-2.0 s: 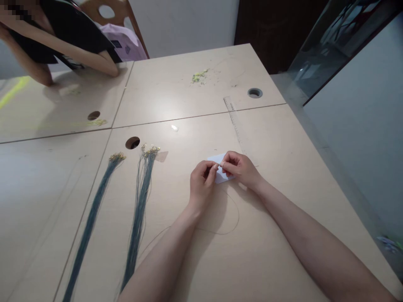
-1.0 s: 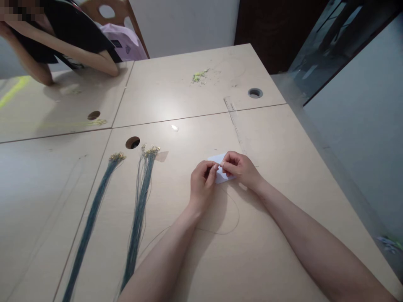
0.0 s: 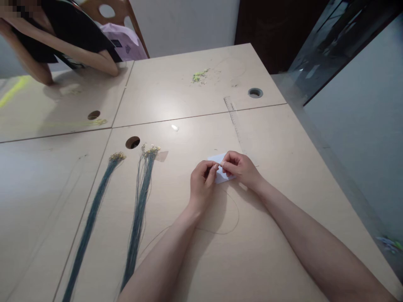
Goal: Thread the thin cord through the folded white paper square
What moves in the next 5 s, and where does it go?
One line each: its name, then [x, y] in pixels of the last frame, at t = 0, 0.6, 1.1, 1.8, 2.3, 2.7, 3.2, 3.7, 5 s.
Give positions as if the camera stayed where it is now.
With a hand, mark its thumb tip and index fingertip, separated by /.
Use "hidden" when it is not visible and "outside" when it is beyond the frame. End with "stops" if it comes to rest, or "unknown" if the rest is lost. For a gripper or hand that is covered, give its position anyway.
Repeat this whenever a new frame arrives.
thin dark cord: [222, 234] [222, 234] [222, 234] [222, 234] [220, 233] [217, 236] [219, 229] [247, 168] [188, 202]
left hand: [217, 167]/[220, 169] [217, 167]/[219, 169] [217, 167]/[220, 170] [217, 166]/[219, 170] [214, 165]/[218, 170] [215, 167]/[217, 170] [218, 171]/[219, 172] [227, 187]/[231, 188] unknown
right hand: [223, 165]/[226, 168] [223, 165]/[226, 168] [223, 165]/[225, 168] [222, 165]/[226, 169] [222, 163]/[224, 167] [225, 158]/[225, 160] [242, 146]/[242, 147] [282, 132]/[282, 133] [194, 132]/[193, 134]

